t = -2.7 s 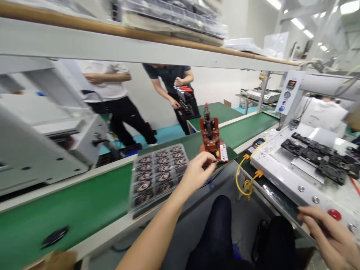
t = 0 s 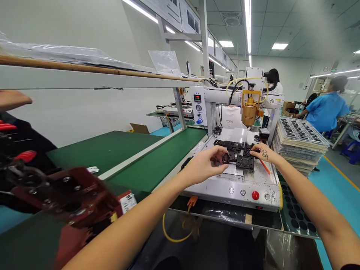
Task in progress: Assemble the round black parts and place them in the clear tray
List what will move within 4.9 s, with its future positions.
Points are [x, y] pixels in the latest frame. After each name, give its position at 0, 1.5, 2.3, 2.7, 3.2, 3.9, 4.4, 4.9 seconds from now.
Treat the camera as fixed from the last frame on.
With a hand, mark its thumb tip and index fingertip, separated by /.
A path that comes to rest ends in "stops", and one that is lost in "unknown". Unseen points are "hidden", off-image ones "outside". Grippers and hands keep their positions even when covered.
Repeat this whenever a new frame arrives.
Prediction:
round black part with metal centre: [226, 158] [218, 225] [217, 232] [220, 227] [219, 219] [219, 229] [213, 231] [212, 235]
empty clear plastic film: [228, 214] [228, 214] [226, 221] [235, 222] [231, 220] [234, 221] [223, 224] [223, 224]
left hand: [226, 165]/[227, 155] [219, 235]/[221, 222] [215, 243]/[220, 231] [221, 234]/[224, 223] [219, 226]/[222, 215] [219, 238]/[223, 226] [213, 241]/[217, 227] [211, 246]/[216, 234]
right hand: [251, 153]/[251, 154] [232, 215]/[224, 214] [226, 227]/[222, 225] [237, 245]/[231, 243] [242, 228]/[236, 227] [250, 195]/[247, 190] [224, 218]/[220, 217] [224, 233]/[217, 233]

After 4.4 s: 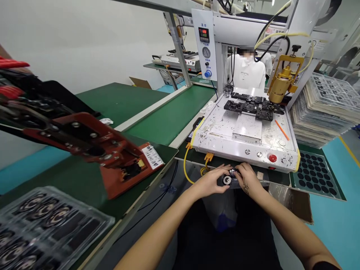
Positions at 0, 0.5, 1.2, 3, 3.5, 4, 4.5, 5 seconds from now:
round black part with metal centre: [227, 180] [226, 182] [227, 182] [224, 183] [232, 211] [235, 203] [241, 195] [237, 196]
black disc cover: hidden hidden hidden hidden hidden [279, 195] [264, 194] [256, 190]
empty clear plastic film: [235, 176] [235, 176] [242, 174] [245, 174] hidden hidden hidden hidden
left hand: [227, 187]/[231, 178] [225, 190]/[229, 182] [227, 190]/[230, 182] [225, 190]/[227, 184] [229, 219]/[234, 210] [236, 211]/[238, 200] [247, 204]/[241, 188] [235, 196]/[239, 187]
right hand: [236, 172]/[233, 171] [236, 182]/[230, 182] [260, 152]/[258, 148] [266, 194]/[263, 193] unknown

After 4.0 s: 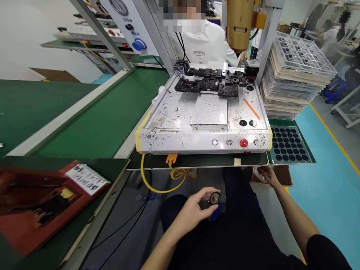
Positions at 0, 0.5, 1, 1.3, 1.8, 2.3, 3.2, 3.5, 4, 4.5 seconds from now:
round black part with metal centre: [214, 198] [215, 191] [206, 198] [195, 200] [202, 202] [202, 202] [207, 202] [208, 201] [204, 196] [201, 198]
black disc cover: [260, 173] [240, 183] [228, 183] [226, 184] [222, 192] [212, 197] [207, 201] [207, 200] [204, 195] [200, 198]
left hand: [216, 205]/[217, 193] [222, 200]/[216, 183] [201, 201]/[209, 186] [189, 201]/[198, 186] [194, 203]/[203, 188] [195, 204]/[205, 188] [202, 206]/[210, 188] [207, 207]/[211, 189] [203, 205]/[199, 181] [198, 202]/[201, 194]
right hand: [258, 164]/[258, 161] [239, 181]/[241, 180] [229, 179]/[234, 183] [227, 180]/[232, 185] [222, 186]/[230, 191] [213, 193]/[219, 199] [212, 195]/[219, 201] [211, 198]/[218, 203] [206, 197]/[209, 196] [201, 196]/[206, 194]

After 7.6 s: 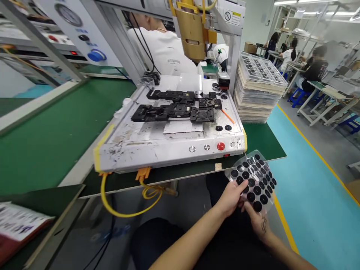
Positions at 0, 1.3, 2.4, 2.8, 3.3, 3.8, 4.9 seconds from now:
round black part with metal centre: hidden hidden hidden hidden [142, 205] [184, 170] [240, 108]
clear sheet of black discs: [253, 181] [193, 173] [195, 177] stops
left hand: [250, 180]/[251, 184] [175, 182]/[181, 186] unknown
right hand: [245, 204]/[243, 199] [217, 175]/[215, 178] [192, 227]/[188, 219] [186, 227]/[187, 221] [145, 220]/[137, 194] [186, 179]/[183, 165] [237, 112]/[240, 108]

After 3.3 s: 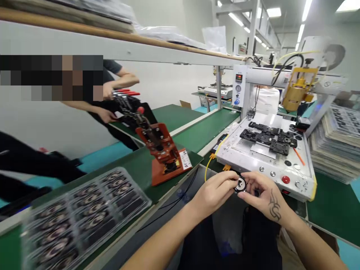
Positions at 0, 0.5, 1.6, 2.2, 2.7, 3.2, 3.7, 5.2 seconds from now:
round black part with metal centre: [283, 140] [283, 140] [286, 137] [276, 127] [264, 139] [247, 171] [251, 186] [247, 203]
round black part with metal centre: [240, 184] [263, 179] [320, 152] [284, 137] [283, 136] [282, 131] stops
black disc cover: [288, 163] [288, 163] [288, 163] [288, 163] [288, 163] [288, 163] [287, 161] [257, 203]
left hand: [233, 186]/[239, 188] [258, 179]/[265, 178] [289, 139]/[287, 135] [279, 133]/[278, 126] [267, 144]/[267, 136] [248, 177]/[251, 167] [259, 194]/[253, 180] [243, 198]/[249, 194]
right hand: [238, 194]/[238, 177] [260, 186]/[261, 175] [317, 155]/[318, 152] [283, 141]/[284, 140] [284, 139]/[285, 139] [302, 183]/[307, 184] [286, 162]/[289, 162] [260, 200]/[264, 211]

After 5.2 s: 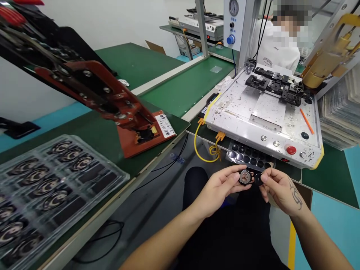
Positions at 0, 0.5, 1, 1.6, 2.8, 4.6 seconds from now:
black disc cover: [258, 178] [247, 179] [248, 180] [247, 181] [244, 176] hidden
left hand: [241, 175]/[247, 168] [244, 178]/[249, 169] [246, 181]/[251, 170] [248, 186]/[252, 172] [244, 179]/[245, 175] unknown
right hand: [261, 175]/[263, 183] [252, 178]/[255, 185] [253, 179]/[256, 186] [252, 179]/[255, 187] [249, 174]/[247, 173] [236, 179]/[234, 174]

